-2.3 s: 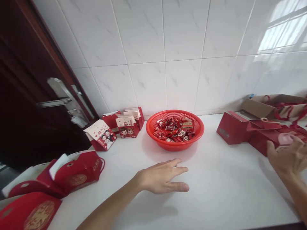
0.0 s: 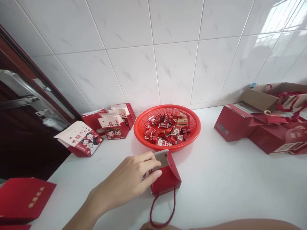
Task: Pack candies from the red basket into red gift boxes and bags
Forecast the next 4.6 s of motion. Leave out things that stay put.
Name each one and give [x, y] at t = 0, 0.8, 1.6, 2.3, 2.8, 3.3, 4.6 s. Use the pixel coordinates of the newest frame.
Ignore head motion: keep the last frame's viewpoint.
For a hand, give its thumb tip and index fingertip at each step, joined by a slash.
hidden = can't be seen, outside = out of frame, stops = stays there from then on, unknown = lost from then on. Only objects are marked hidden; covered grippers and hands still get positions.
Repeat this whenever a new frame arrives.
red gift box with rope handle: [164, 174] [161, 172] [159, 179] [156, 181] [160, 182] [157, 184] [157, 184]
red plastic candy basket: [167, 128] [167, 128] [167, 128] [167, 128] [167, 128] [168, 129] [164, 136]
left hand: [159, 169]/[162, 172] [152, 180]/[154, 184] [163, 186]/[153, 189] [157, 188]/[143, 195] [160, 182]/[155, 185] [152, 141]/[154, 142] [157, 149]/[144, 158]

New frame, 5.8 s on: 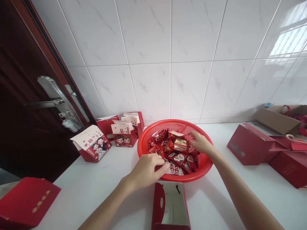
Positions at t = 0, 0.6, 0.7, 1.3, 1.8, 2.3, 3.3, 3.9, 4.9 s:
handful of red wrapped candies: hidden hidden hidden hidden [171, 149] [165, 151] [163, 151] [163, 150] [163, 147]
left hand: [168, 163]/[155, 172] [168, 163]/[155, 172] [168, 163]/[155, 172] [167, 163]/[156, 172] [167, 163]/[158, 174] [167, 155]/[171, 153] [168, 154]/[171, 150] [166, 152]/[168, 147] [165, 149]/[162, 138]
right hand: [191, 141]/[186, 135] [187, 153]/[183, 145] [185, 153]/[181, 143] [187, 155]/[184, 151] [183, 147]/[178, 146] [174, 151]/[166, 148] [171, 147]/[174, 151] [191, 154]/[194, 156] [180, 150]/[175, 149]

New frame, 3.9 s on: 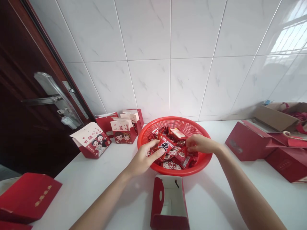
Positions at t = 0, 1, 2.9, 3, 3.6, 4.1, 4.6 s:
handful of red wrapped candies: [162, 146] [162, 144] [162, 142] [163, 142] [163, 142] [161, 142] [158, 141]
orange-red wrapped candy: hidden hidden hidden hidden hidden [179, 139] [165, 144]
left hand: [165, 148]/[167, 144] [164, 145]/[161, 134] [164, 147]/[159, 133] [164, 147]/[159, 133] [164, 148]/[160, 133] [163, 147]/[160, 133] [161, 142]/[157, 131]
right hand: [190, 150]/[192, 153] [178, 146]/[174, 145] [189, 141]/[180, 138] [187, 140]/[182, 139] [184, 147]/[184, 144] [182, 143]/[178, 140] [165, 147]/[168, 141]

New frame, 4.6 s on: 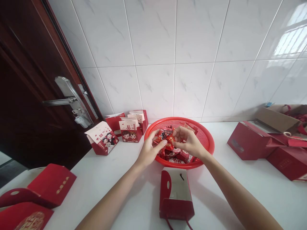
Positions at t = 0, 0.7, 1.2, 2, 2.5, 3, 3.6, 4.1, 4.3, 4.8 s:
right hand: [171, 143]/[174, 138] [172, 148]/[174, 143] [177, 150]/[171, 153] [186, 145]/[185, 147] [181, 152]/[175, 153] [180, 164]/[178, 167] [174, 144]/[172, 141] [177, 133]/[176, 133] [184, 124]/[184, 126] [186, 127]/[183, 130]

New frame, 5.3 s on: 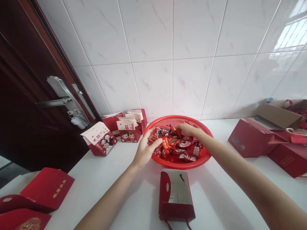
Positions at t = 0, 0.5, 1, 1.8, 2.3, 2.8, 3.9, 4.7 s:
red gift box with rope handle: [176, 195] [176, 195] [176, 195] [176, 195] [176, 195] [176, 195] [176, 195] [155, 211]
handful of red wrapped candies: [160, 138] [160, 138] [159, 138] [160, 139] [160, 138] [164, 144] [165, 173] [159, 179]
orange-red wrapped candy: [166, 144] [165, 145] [165, 144] [165, 145] [165, 144] [171, 157] [188, 188] [186, 204]
left hand: [161, 137]/[158, 128] [161, 137]/[157, 128] [161, 137]/[158, 128] [162, 138]/[158, 128] [161, 137]/[157, 128] [166, 146]/[162, 132] [169, 184]/[164, 184] [165, 180]/[164, 178]
right hand: [179, 135]/[178, 135] [180, 137]/[180, 135] [179, 137]/[179, 135] [184, 134]/[181, 131] [174, 130]/[175, 127] [167, 152]/[170, 143] [189, 199]/[185, 195] [188, 220]/[186, 216]

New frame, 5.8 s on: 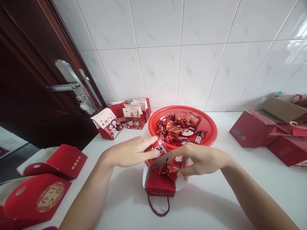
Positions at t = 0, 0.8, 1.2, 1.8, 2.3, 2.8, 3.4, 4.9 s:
red gift box with rope handle: hidden [162, 177] [157, 183] [162, 179] [180, 174] [180, 174] [180, 177] [265, 151]
handful of red wrapped candies: [157, 150] [157, 150] [157, 153] [162, 180] [162, 180] hidden hidden hidden
left hand: [162, 151]/[157, 152] [162, 150]/[158, 151] [162, 156]/[153, 159] [154, 166]/[160, 168] [169, 163]/[170, 160] [175, 170]/[174, 171] [184, 191]/[185, 165] [192, 185]/[203, 162]

